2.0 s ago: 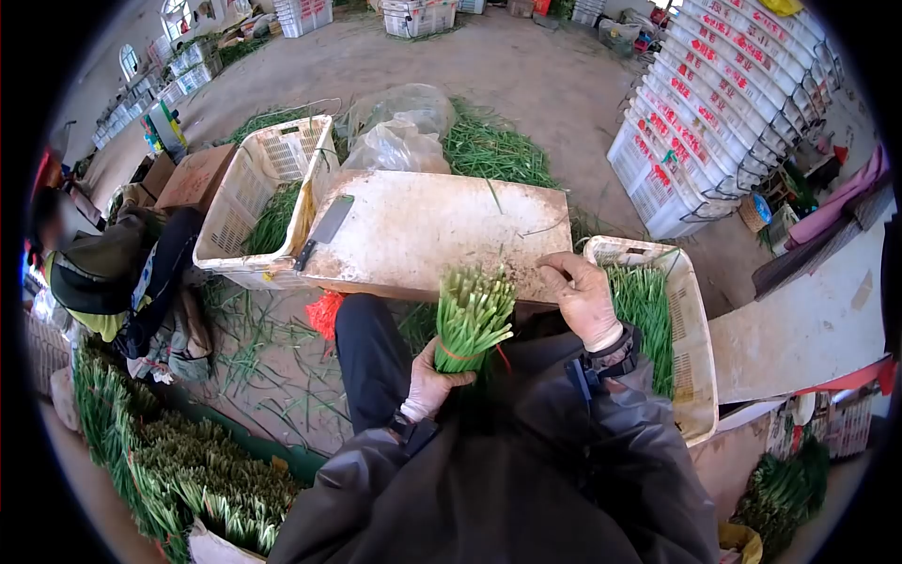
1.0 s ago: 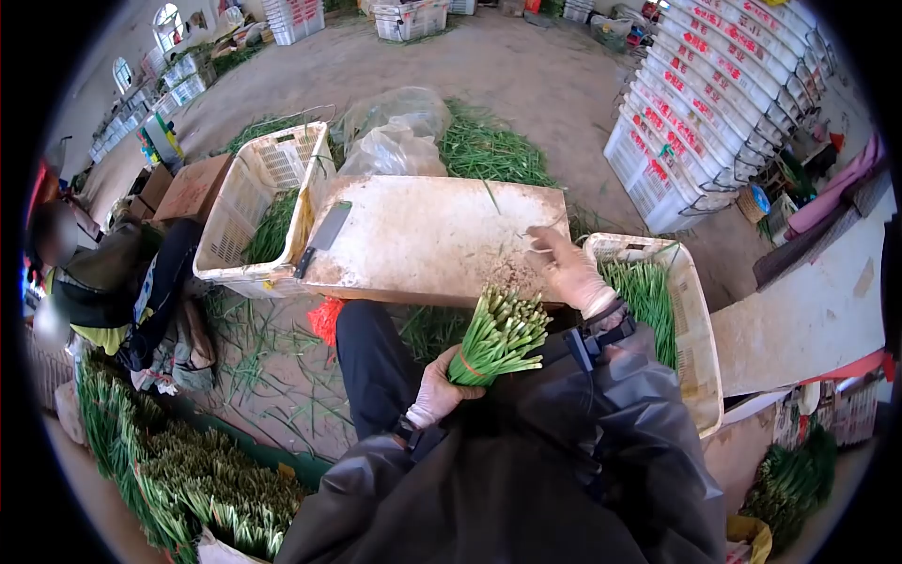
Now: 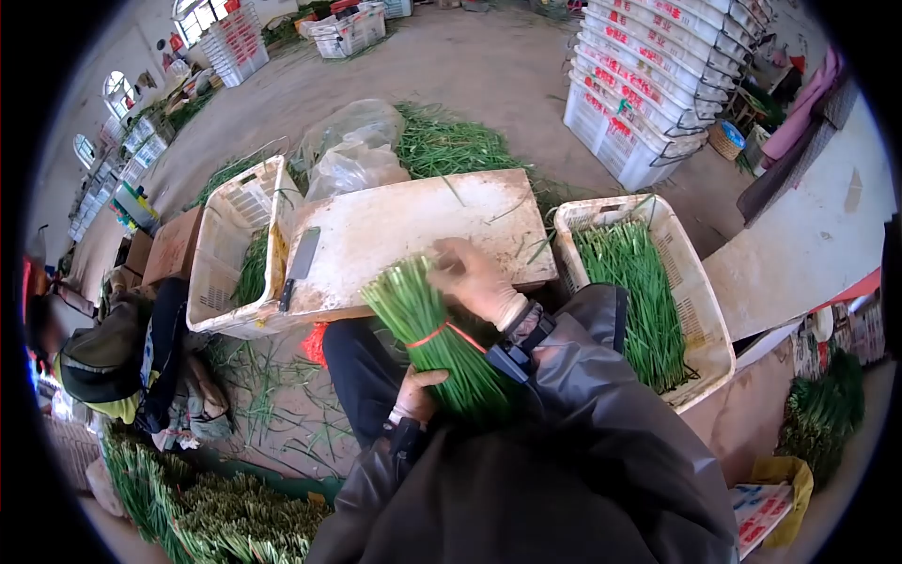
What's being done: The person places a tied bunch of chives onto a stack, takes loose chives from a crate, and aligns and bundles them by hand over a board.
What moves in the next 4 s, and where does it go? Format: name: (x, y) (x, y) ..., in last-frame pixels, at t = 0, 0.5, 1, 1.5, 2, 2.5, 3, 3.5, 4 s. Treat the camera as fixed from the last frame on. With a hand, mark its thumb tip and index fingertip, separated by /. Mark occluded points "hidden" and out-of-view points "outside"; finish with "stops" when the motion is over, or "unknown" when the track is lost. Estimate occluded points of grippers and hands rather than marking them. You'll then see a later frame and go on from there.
chive bunch tied with red band: (437, 338) (441, 349) (451, 333) (534, 307) (731, 365) (748, 494) outside outside outside
left hand: (447, 377)/(454, 342) (443, 380)/(449, 357) (452, 356)/(465, 341) (533, 342)/(491, 294) (498, 362)/(495, 331) (471, 352)/(471, 342) (468, 355)/(469, 345) (457, 362)/(451, 353) (455, 362)/(449, 354)
right hand: (433, 273)/(437, 256) (420, 324)/(406, 299) (466, 292)/(495, 239) (495, 353)/(543, 293) (750, 360)/(762, 330) (776, 500)/(780, 494) outside/(693, 551) (590, 556)/(631, 549) outside

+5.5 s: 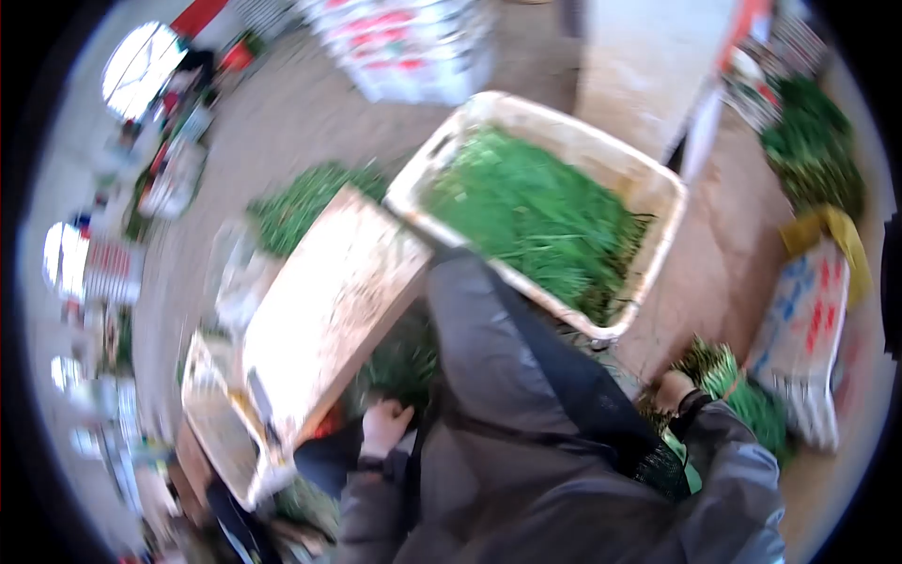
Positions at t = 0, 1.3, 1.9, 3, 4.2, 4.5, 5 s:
red plastic tie string: hidden hidden hidden (224, 310) (326, 314) stops
left hand: (413, 409)/(399, 418) (324, 429)/(320, 433) (334, 462)/(338, 462) (205, 369)/(210, 362) (271, 361)/(255, 353) (277, 352)/(260, 350) (273, 352)/(270, 348)
right hand: (656, 392)/(660, 391) (548, 314)/(559, 305) (580, 319)/(573, 292) (578, 309)/(583, 305) (593, 266)/(610, 262) (613, 280)/(617, 278) (578, 219)/(575, 211)

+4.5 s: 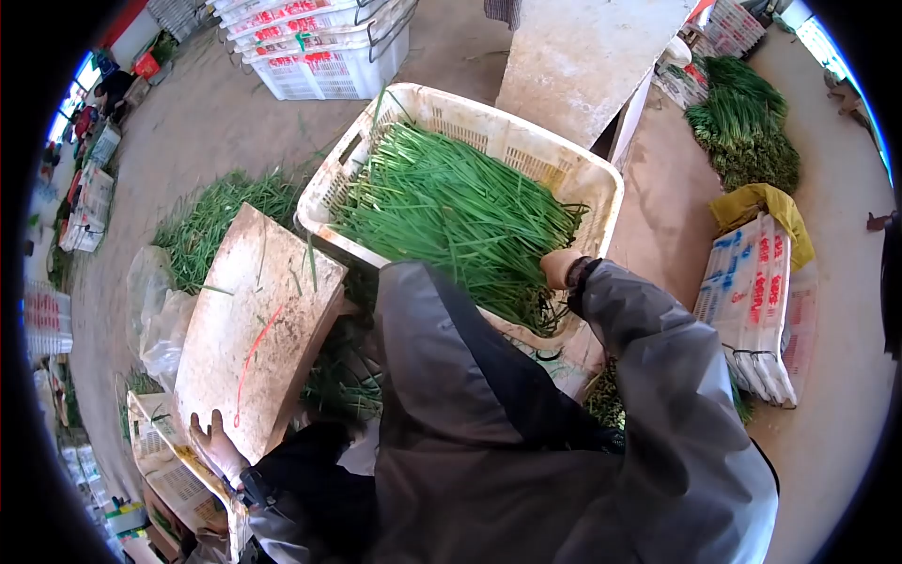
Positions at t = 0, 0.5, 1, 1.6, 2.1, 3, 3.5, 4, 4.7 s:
left hand: (211, 415)/(194, 414) (207, 414)/(203, 408) (206, 409)/(204, 404) (207, 414)/(205, 407) (210, 408)/(207, 402) stops
right hand: (550, 280)/(553, 276) (511, 225)/(507, 216) (513, 198)/(515, 194) (543, 260)/(552, 235) (546, 234)/(554, 221) (540, 237)/(548, 218) (532, 251)/(541, 226) (530, 251)/(537, 227) (525, 253)/(522, 233)

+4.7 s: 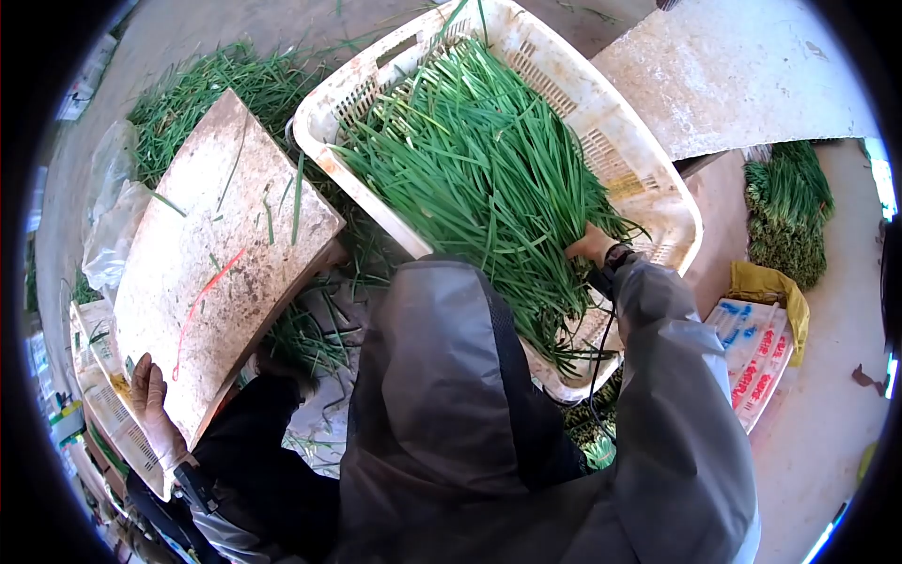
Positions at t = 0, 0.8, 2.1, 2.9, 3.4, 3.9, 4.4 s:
handful of loose chives: (543, 176) (544, 174) (554, 171) (547, 161) (559, 152) (572, 170) (557, 197)
right hand: (562, 253)/(563, 226) (571, 254)/(581, 207) (599, 239)/(618, 193) (612, 226)/(621, 182) (631, 223)/(635, 191) (634, 240)/(637, 214) (584, 265)/(592, 244)

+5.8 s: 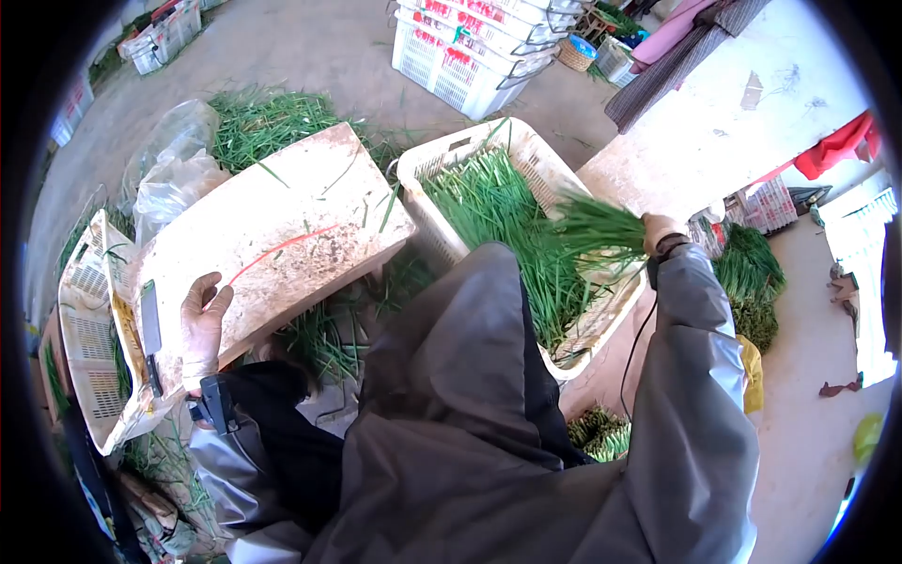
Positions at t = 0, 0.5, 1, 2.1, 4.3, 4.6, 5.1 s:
handful of loose chives: (603, 230) (620, 226) (403, 78) (349, 69) (308, 174) (294, 172) (290, 183)
left hand: (226, 290)/(219, 278) (229, 313)/(218, 300) (265, 299)/(230, 267) (275, 318)/(276, 320) (302, 212)/(278, 183) stops
right hand: (649, 240)/(644, 221) (670, 228)/(668, 214) (493, 146)/(483, 122) (374, 127)/(367, 115) (338, 204)/(312, 206) (312, 206)/(295, 205) (290, 230)/(283, 213)

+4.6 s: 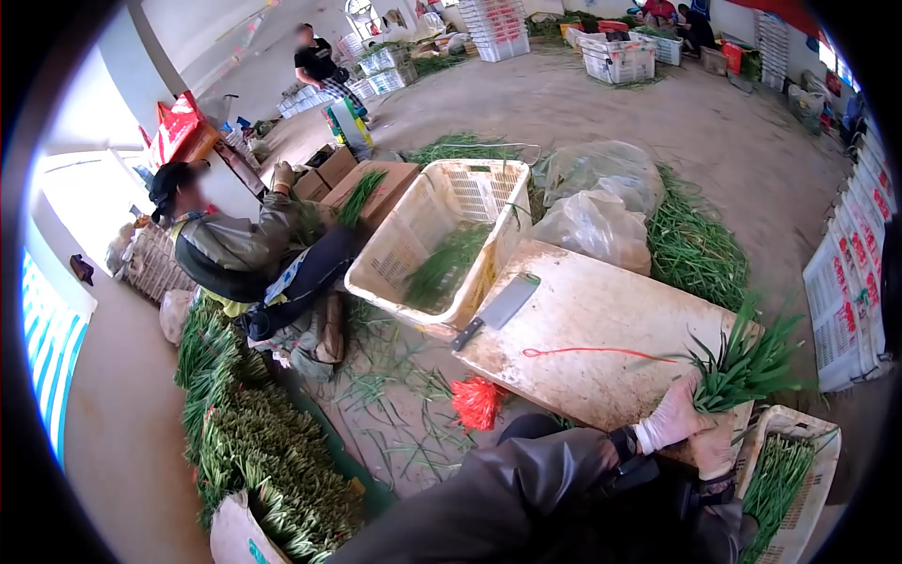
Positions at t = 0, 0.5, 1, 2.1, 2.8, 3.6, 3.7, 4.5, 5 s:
handful of loose chives: (730, 375) (720, 377) (713, 376) (668, 422) (556, 347) (588, 367) (589, 367) (601, 374) (600, 374)
left hand: (716, 417)/(720, 379) (710, 410)/(717, 377) (710, 427)/(719, 384) (672, 473)/(693, 445) (559, 311)/(559, 302) (571, 313)/(571, 310) (573, 314)/(572, 311) (604, 334)/(599, 322) (608, 333)/(604, 325)
right hand: (715, 411)/(702, 386) (686, 408)/(693, 389) (676, 426)/(688, 397) (638, 492)/(653, 439) (684, 458)/(705, 405) (690, 430)/(697, 409) (678, 437)/(687, 412) (660, 463)/(666, 451) (646, 477)/(653, 473)

